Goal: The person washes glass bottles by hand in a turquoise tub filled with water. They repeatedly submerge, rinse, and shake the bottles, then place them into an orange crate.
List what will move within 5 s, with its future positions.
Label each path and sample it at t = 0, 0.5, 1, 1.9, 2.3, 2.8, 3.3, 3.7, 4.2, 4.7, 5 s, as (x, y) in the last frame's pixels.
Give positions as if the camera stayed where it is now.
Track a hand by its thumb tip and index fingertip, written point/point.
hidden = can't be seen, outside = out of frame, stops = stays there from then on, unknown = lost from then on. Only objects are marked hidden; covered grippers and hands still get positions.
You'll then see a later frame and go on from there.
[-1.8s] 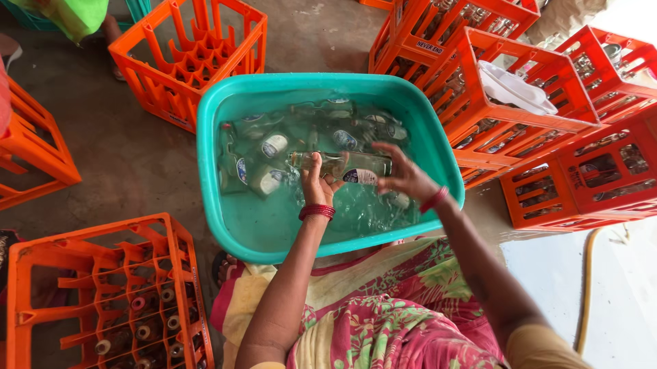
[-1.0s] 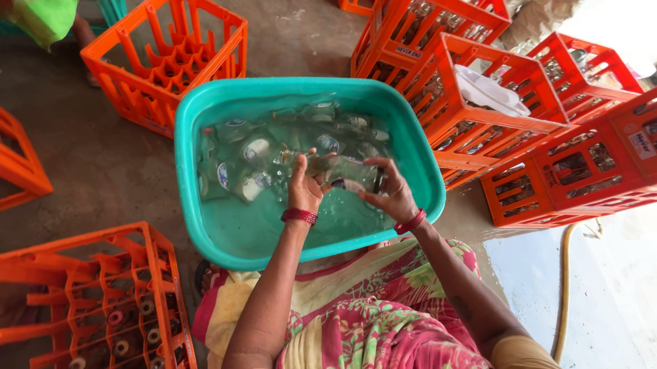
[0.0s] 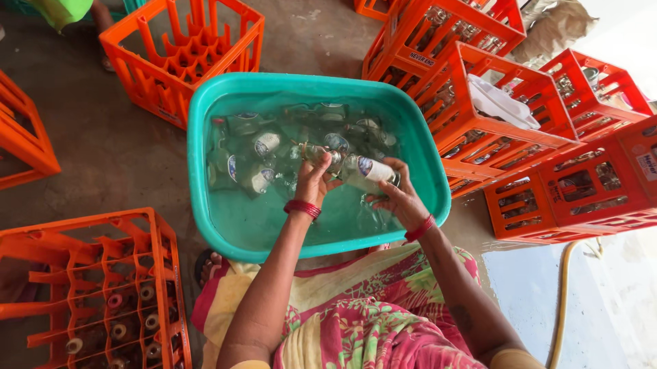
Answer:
left hand: (325, 157)/(327, 151) (326, 157)/(325, 141) (331, 161)/(318, 145) (349, 172)/(341, 140) (327, 157)/(315, 141) (319, 154)/(320, 144) (328, 155)/(329, 144) (339, 162)/(336, 147) (326, 155)/(326, 144) (312, 150)/(325, 147) (315, 154)/(328, 147)
right hand: (382, 181)/(384, 164) (392, 168)/(381, 170) (383, 174)/(383, 166) (387, 180)/(360, 190) (375, 186)/(369, 177) (389, 171)/(381, 173) (397, 167)/(387, 171) (406, 170)/(393, 173) (395, 173)/(380, 171) (394, 172)/(391, 165) (403, 164)/(394, 165)

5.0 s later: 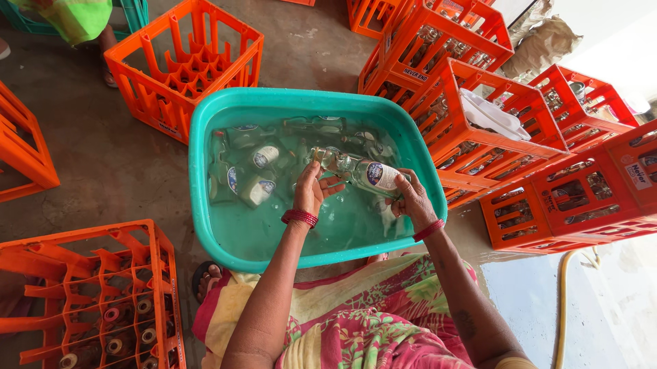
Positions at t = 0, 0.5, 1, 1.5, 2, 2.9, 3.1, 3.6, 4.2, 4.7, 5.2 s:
clear glass soda bottle with blue and white label: (359, 171) (351, 184) (351, 179) (359, 179) (362, 177) (372, 174) (376, 173) (379, 172) (381, 169) (388, 167) (378, 181)
left hand: (314, 164)/(327, 157) (326, 164)/(330, 147) (316, 158)/(321, 152) (327, 164)/(329, 158) (326, 166)/(329, 158) (333, 169)/(323, 147) (336, 171)/(326, 145) (339, 171)/(327, 145) (339, 173)/(330, 146) (343, 180)/(344, 162) (342, 193)/(341, 168)
right hand: (401, 174)/(392, 174) (386, 185)/(360, 197) (389, 186)/(380, 183) (401, 179)/(391, 180) (403, 176)/(396, 177) (416, 172)/(411, 169) (421, 170)/(416, 166) (424, 168)/(420, 162) (422, 166)/(423, 155) (415, 170)/(425, 147) (384, 209)/(388, 164)

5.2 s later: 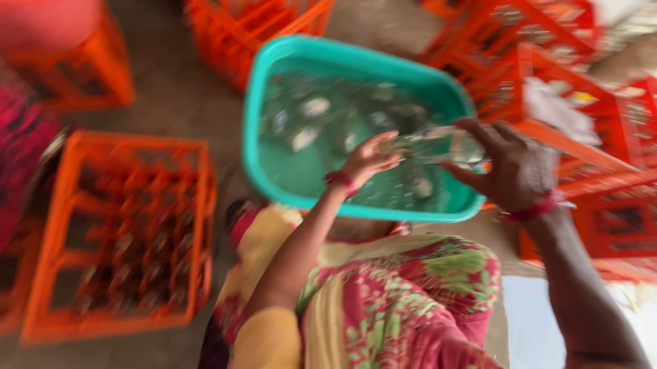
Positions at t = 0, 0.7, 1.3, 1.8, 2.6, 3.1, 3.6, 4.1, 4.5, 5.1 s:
clear glass soda bottle with blue and white label: (433, 147) (322, 147) (101, 224) hidden hidden hidden hidden hidden hidden hidden
clear glass soda bottle with blue and white label: (419, 182) (419, 182) (419, 182) (419, 182) (407, 193) (368, 156) (370, 152) (375, 155) (369, 158) (371, 166)
left hand: (389, 157)/(392, 134) (267, 130)/(252, 112) (97, 215)/(78, 212) (139, 218)/(132, 211) (374, 152)/(374, 138) (352, 136)/(345, 136) (376, 135)/(373, 132) (368, 152)/(369, 143) (362, 149)/(363, 138) (362, 156)/(365, 141)
right hand: (442, 168)/(458, 123) (367, 192)/(381, 140) (365, 216)/(363, 188) (387, 223)/(380, 201) (393, 204)/(401, 184) (369, 178)/(380, 150) (361, 165)/(365, 151) (365, 169)/(381, 158) (362, 171)/(365, 154) (372, 166)/(368, 153)

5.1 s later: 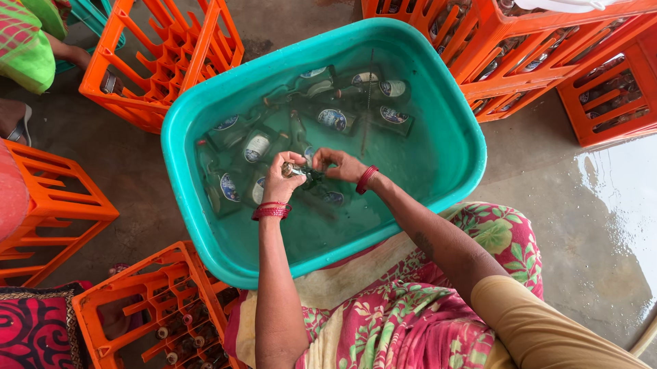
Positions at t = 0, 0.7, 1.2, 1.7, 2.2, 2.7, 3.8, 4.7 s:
clear glass soda bottle with blue and white label: (316, 184) (320, 183) (335, 199) (315, 195) (324, 177) (335, 181) (314, 152) (321, 148)
left hand: (304, 177)/(299, 159) (313, 170)/(298, 150) (320, 145)/(315, 137) (293, 149)/(293, 155) (287, 145)/(287, 130) (296, 146)/(298, 132) (275, 139)/(270, 120) (283, 138)/(281, 124)
right hand: (324, 176)/(312, 166) (318, 160)/(319, 157) (325, 198)/(327, 166) (328, 201)/(315, 162) (330, 178)/(331, 146) (339, 160)/(342, 185) (364, 132)/(353, 135) (369, 124)/(358, 130)

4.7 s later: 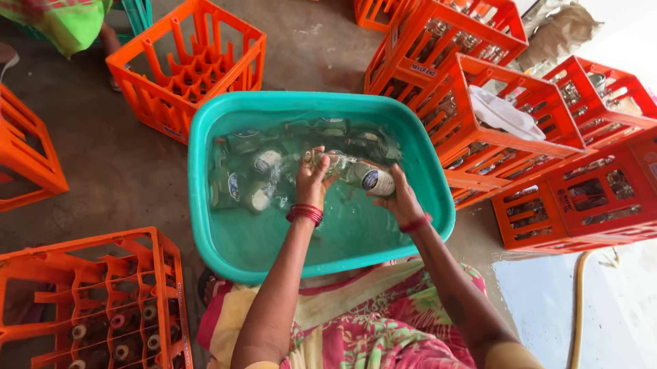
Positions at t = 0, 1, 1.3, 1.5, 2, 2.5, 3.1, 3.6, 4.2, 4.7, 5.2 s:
clear glass soda bottle with blue and white label: (354, 173) (354, 167) (351, 169) (356, 168) (368, 174) (376, 169) (386, 169) (364, 183) (369, 173) (376, 172) (378, 169)
left hand: (324, 155)/(320, 146) (323, 157)/(325, 144) (320, 153)/(318, 143) (320, 151)/(318, 148) (331, 156)/(334, 146) (336, 161)/(337, 138) (344, 164)/(339, 139) (348, 166)/(348, 153) (333, 157)/(336, 143) (340, 160)/(343, 149) (340, 161)/(334, 140)
right hand: (395, 167)/(380, 171) (398, 169)/(380, 178) (394, 168)/(385, 173) (386, 180)/(386, 168) (411, 171)/(404, 172) (423, 165)/(414, 167) (433, 166)/(426, 165) (395, 181)/(376, 188) (412, 174)/(392, 181) (424, 166)/(405, 180) (428, 162)/(412, 175)

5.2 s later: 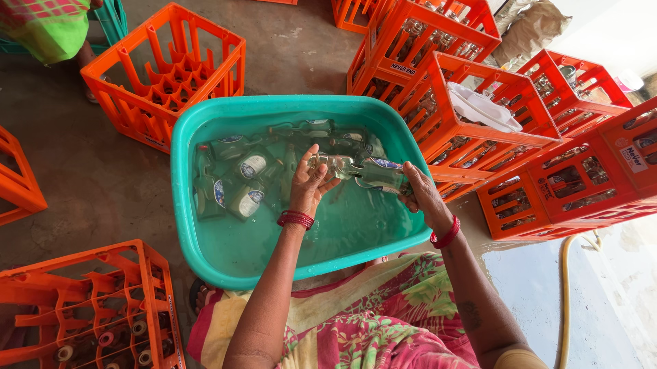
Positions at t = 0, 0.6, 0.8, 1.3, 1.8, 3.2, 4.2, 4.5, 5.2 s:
clear glass soda bottle with blue and white label: (361, 171) (366, 171) (366, 171) (368, 171) (365, 167) (345, 201) (337, 230) (336, 229) (326, 224)
left hand: (324, 166)/(317, 146) (323, 165)/(319, 147) (324, 166)/(320, 148) (324, 166)/(322, 147) (321, 163)/(320, 144) (317, 199)/(313, 186) (310, 216)/(303, 200) (310, 214)/(301, 198) (297, 212)/(296, 198)
right hand: (410, 162)/(395, 176) (415, 162)/(399, 174) (416, 162)/(400, 174) (423, 161)/(404, 172) (426, 160)/(405, 167) (367, 217)/(366, 194) (351, 248)/(343, 222) (349, 245)/(343, 218) (346, 249)/(341, 217)

